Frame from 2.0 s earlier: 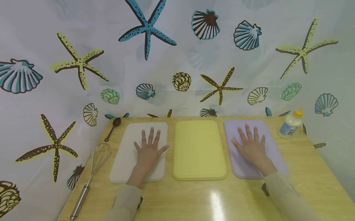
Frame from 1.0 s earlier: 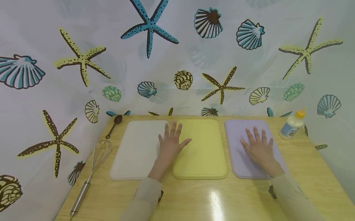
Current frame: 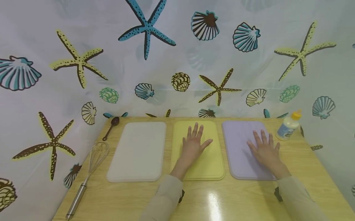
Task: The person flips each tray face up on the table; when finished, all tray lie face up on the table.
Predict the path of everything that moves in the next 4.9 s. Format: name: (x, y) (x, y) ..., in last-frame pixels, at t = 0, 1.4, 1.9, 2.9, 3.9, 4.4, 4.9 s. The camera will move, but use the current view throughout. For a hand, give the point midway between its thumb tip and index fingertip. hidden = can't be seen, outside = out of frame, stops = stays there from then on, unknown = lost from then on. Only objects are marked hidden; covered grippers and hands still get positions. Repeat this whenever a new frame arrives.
left hand: (195, 130) (220, 137) (222, 140) (220, 148) stops
right hand: (235, 134) (243, 137) (245, 140) (247, 139) (257, 137) (256, 133) (256, 129)

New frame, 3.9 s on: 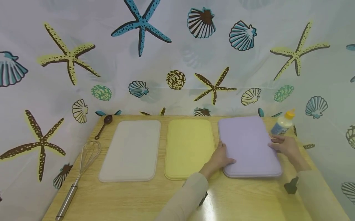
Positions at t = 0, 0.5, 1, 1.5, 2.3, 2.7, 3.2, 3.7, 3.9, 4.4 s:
purple plastic tray: (248, 146) (248, 144) (249, 143) (249, 143) (249, 140) (248, 139) (249, 138) (249, 137) (249, 136) (246, 134)
left hand: (215, 148) (214, 147) (214, 146) (214, 146) (222, 153) (223, 156) stops
right hand: (251, 136) (251, 132) (251, 129) (251, 127) (249, 123) (248, 122) (247, 122) (245, 118) (243, 117) (239, 114)

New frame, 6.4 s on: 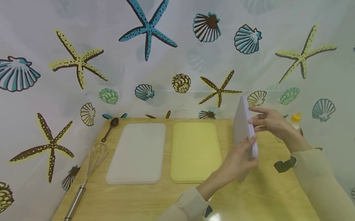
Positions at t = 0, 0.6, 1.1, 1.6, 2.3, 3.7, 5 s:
purple plastic tray: (245, 131) (244, 131) (243, 130) (241, 131) (239, 137) (245, 146) (251, 151)
left hand: (239, 144) (239, 142) (234, 143) (229, 143) (219, 139) (217, 140) (215, 151)
right hand: (233, 115) (232, 114) (235, 119) (232, 142) (232, 143) (243, 150) (256, 148)

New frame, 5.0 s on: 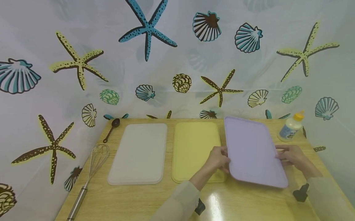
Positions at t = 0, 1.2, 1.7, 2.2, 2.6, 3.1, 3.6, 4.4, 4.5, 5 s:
left hand: (217, 151) (215, 156) (213, 150) (192, 145) (177, 145) (167, 146) (167, 147) (170, 150) stops
right hand: (257, 148) (260, 144) (261, 143) (262, 146) (261, 146) (235, 137) (210, 137) (198, 142) stops

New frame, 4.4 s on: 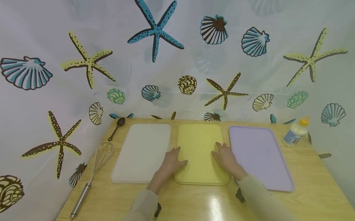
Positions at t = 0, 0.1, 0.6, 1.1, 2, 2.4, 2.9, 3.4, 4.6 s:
left hand: (174, 150) (174, 150) (175, 152) (175, 152) (174, 152) (173, 151) (173, 151) (172, 149) (175, 162)
right hand: (202, 144) (202, 144) (202, 145) (202, 145) (210, 142) (211, 139) (211, 135) (207, 131) (205, 128)

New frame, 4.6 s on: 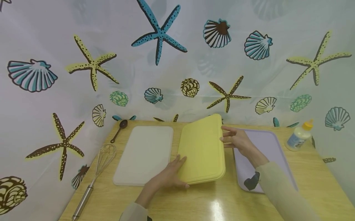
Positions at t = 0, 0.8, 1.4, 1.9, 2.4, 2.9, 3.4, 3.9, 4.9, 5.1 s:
yellow plastic tray: (202, 150) (203, 148) (202, 145) (203, 143) (204, 141) (201, 141) (200, 141) (198, 143) (195, 148) (194, 148)
left hand: (177, 164) (179, 166) (181, 167) (185, 164) (189, 155) (190, 152) (190, 151) (184, 150) (165, 150) (163, 151)
right hand: (208, 131) (206, 125) (202, 121) (198, 118) (194, 116) (190, 116) (190, 115) (202, 138) (204, 145) (205, 145)

